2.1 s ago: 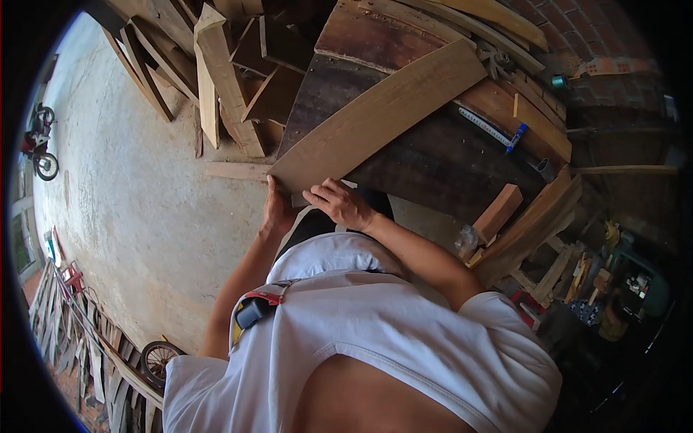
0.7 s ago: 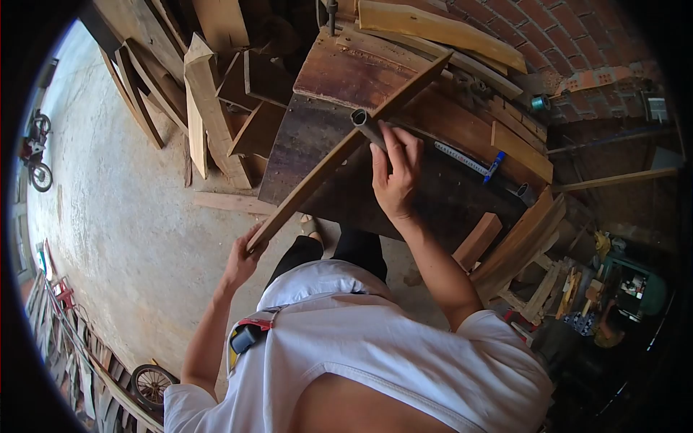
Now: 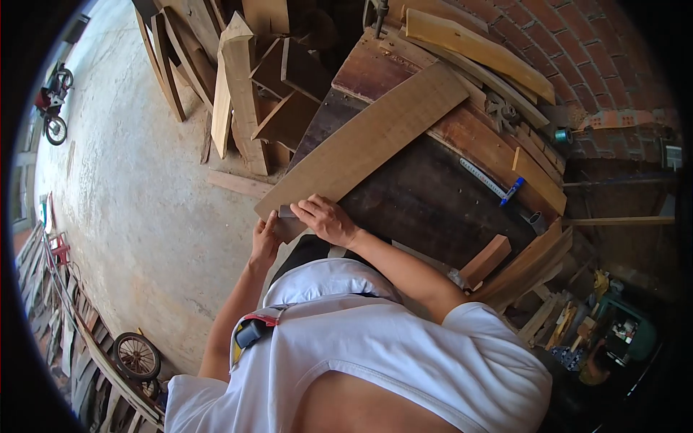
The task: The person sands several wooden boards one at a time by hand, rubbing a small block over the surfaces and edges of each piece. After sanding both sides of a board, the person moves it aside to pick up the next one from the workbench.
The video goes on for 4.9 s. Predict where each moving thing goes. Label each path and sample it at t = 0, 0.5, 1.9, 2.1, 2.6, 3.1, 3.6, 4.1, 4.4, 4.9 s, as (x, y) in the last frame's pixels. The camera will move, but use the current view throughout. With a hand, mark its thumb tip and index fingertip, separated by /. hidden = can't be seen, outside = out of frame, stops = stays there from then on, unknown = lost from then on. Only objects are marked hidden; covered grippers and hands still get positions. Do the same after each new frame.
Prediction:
wide brown wooden board: (364, 143) (373, 137) (354, 154) (354, 154) (351, 158) (355, 155) (373, 155) (392, 121) (391, 169) (402, 163)
small dark sanding block: (292, 211) (338, 140) (384, 115) (321, 148) (389, 134) (404, 125) (361, 191) (442, 195) stops
left hand: (272, 211)/(277, 209) (272, 212)/(276, 208) (249, 210)/(275, 204) (245, 214)/(276, 204) (253, 206)/(279, 199) (252, 206)/(277, 199) (298, 230)/(267, 194) (271, 212)/(279, 189) (268, 226)/(278, 202) (295, 190)/(292, 190)
right hand: (305, 218)/(294, 206) (350, 147)/(346, 131) (382, 127)/(385, 114) (322, 164)/(323, 148) (385, 148)/(390, 136) (400, 143)/(406, 129) (367, 210)/(373, 194) (437, 205)/(457, 201) (363, 181)/(358, 174) (421, 198)/(434, 184)

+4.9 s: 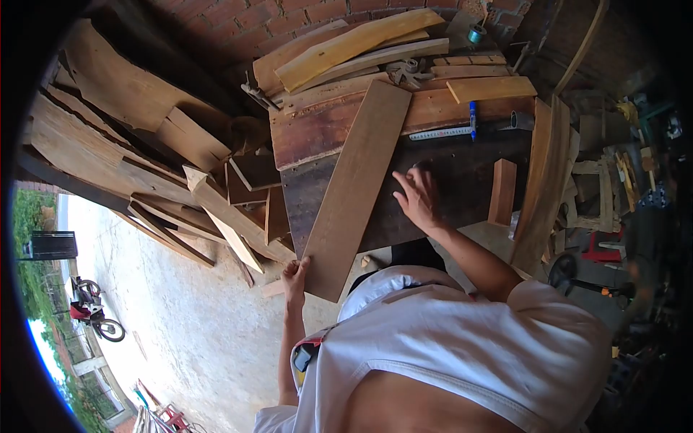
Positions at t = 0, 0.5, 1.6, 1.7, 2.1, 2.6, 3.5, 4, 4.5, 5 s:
small dark sanding block: (420, 172) (385, 154) (381, 102) (362, 123) (373, 106) (352, 166) (323, 216) (355, 157) (386, 128) (388, 96)
left hand: (308, 260)/(308, 262) (308, 272)/(300, 274) (313, 271)/(317, 268) (311, 270)/(316, 268) (311, 273)/(315, 268) (302, 275)/(313, 270) (302, 289)/(298, 283) (333, 290)/(302, 274) (346, 284)/(317, 256) unknown
right hand: (398, 195)/(396, 177) (390, 158)/(385, 143) (376, 114)/(373, 101) (365, 130)/(364, 116) (377, 109)/(373, 98) (361, 171)/(353, 157) (333, 225)/(324, 214) (359, 166)/(356, 152) (389, 136)/(390, 123) (390, 102)/(391, 90)

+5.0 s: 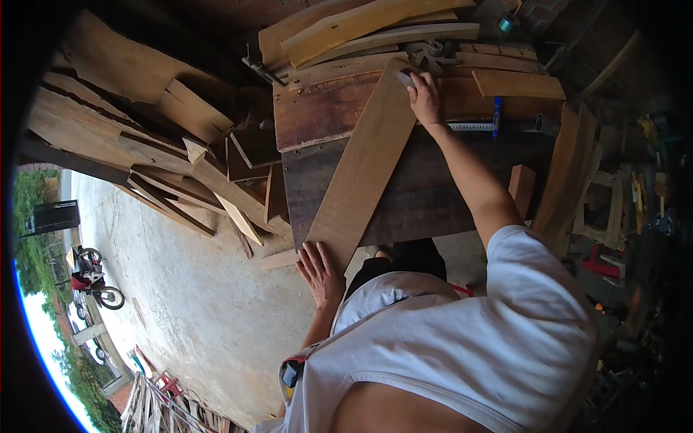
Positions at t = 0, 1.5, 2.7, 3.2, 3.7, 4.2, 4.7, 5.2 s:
wide brown wooden board: hidden (355, 179) (356, 178) (355, 182) (352, 188) stops
small dark sanding block: (406, 79) (317, 260) (345, 215) (344, 224) (329, 239) (343, 171) (370, 133) (349, 136)
right hand: (408, 86)/(410, 74) (330, 263)/(315, 256) (360, 222)/(345, 213) (361, 220)/(353, 206) (342, 250)/(331, 238) (350, 181)/(348, 167) (367, 146)/(368, 136) (357, 143)/(355, 131)

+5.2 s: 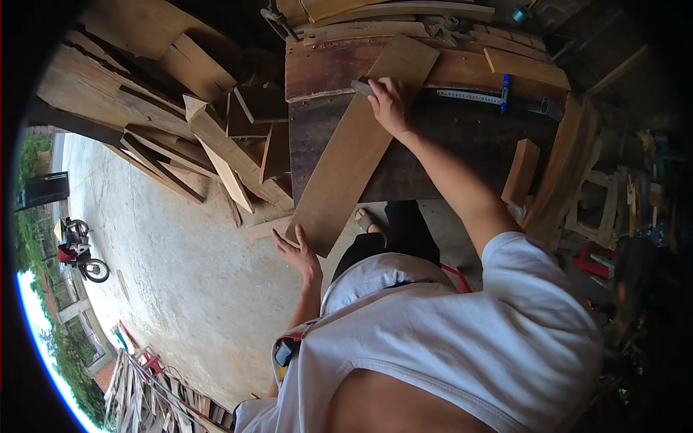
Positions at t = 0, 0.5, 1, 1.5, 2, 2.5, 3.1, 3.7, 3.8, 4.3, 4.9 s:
wide brown wooden board: (358, 141) (367, 128) (375, 128) (371, 126) (359, 117) (344, 136) (343, 136) (345, 135) (344, 137) (344, 137) (341, 141)
small dark sanding block: (363, 89) (369, 85) (370, 138) (357, 182) (447, 56) (388, 58) (369, 81) (360, 60) (381, 39) (394, 63) (392, 81)
left hand: (299, 226)/(272, 229) (339, 232)/(317, 196) (334, 233)/(316, 196) (335, 235)/(316, 196) (315, 240)/(315, 203) (286, 214)/(272, 200) (293, 234)/(296, 231) (293, 234)/(296, 231) stops
right hand: (369, 96)/(370, 83) (377, 94)/(375, 80) (383, 146)/(376, 131) (372, 189)/(362, 175) (448, 63)/(458, 51) (392, 66)/(391, 57) (374, 90)/(373, 74) (368, 68)/(366, 54) (383, 44)/(384, 31) (399, 69)/(400, 57) (391, 87)/(393, 71)

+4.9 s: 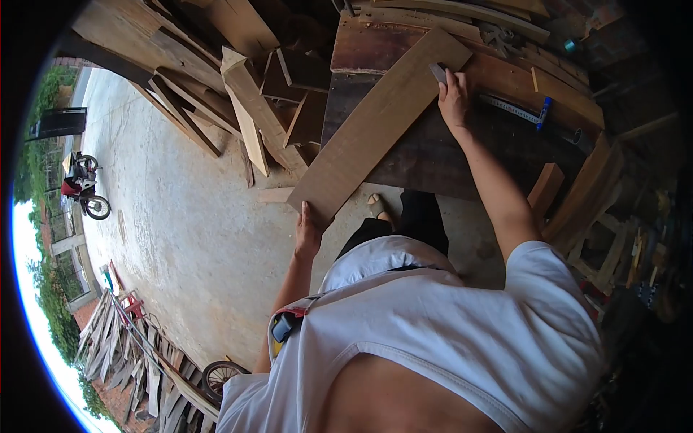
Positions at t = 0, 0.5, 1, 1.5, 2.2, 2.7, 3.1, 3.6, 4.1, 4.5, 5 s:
wide brown wooden board: (376, 121) (378, 121) (387, 113) (398, 98) outside outside outside stops
small dark sanding block: (440, 75) (346, 140) (502, 144) (497, 149) (494, 151) (494, 151) (494, 151) (494, 151) (499, 145) (503, 140) (445, 88)
pale streaked wooden board: (588, 195) (588, 195) (588, 195) (588, 195) (588, 195) (585, 204) (579, 207) (514, 68) (369, 137) (388, 121) (383, 126)
left hand: (304, 202)/(313, 198) (291, 203)/(311, 193) (374, 172)/(347, 131) (391, 142)/(386, 91) (473, 0)/outside (478, 6)/outside (491, 57)/(499, 40) (463, 186)/(466, 146) (322, 231)/(331, 211) (346, 184)/(348, 181) (294, 214)/(277, 200)
right hand: (438, 81)/(444, 66) (354, 153)/(347, 138) (498, 151)/(511, 143) (497, 159)/(513, 150) (564, 182)/(582, 180) (561, 217)/(582, 232) (572, 209)/(580, 215) (482, 99)/(518, 102) (469, 135)/(486, 121) (500, 143)/(512, 131) (442, 94)/(447, 71)

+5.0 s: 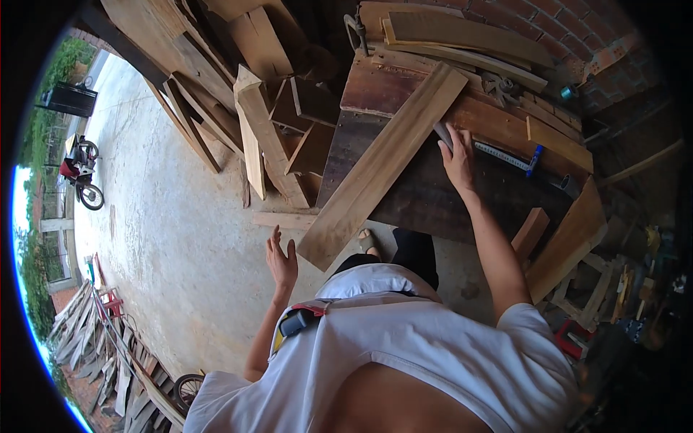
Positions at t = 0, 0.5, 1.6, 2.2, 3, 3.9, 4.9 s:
small dark sanding block: (444, 135) (417, 116) (431, 98) (445, 85) (376, 164) (437, 89) (372, 177)
pale streaked wooden board: (384, 162) (384, 162) (383, 166) (392, 161) (401, 159) (394, 165) (395, 166)
left hand: (290, 240)/(276, 225) (281, 248)/(271, 237) (305, 245)/(312, 243) (315, 246)/(326, 245) (317, 249)/(329, 248) (316, 248)/(319, 245) (305, 239)/(324, 239)
right hand: (440, 141)/(447, 120) (419, 124)/(416, 105) (432, 104)/(433, 90) (445, 90)/(448, 79) (388, 171)/(380, 154) (436, 97)/(438, 86) (368, 187)/(363, 170)

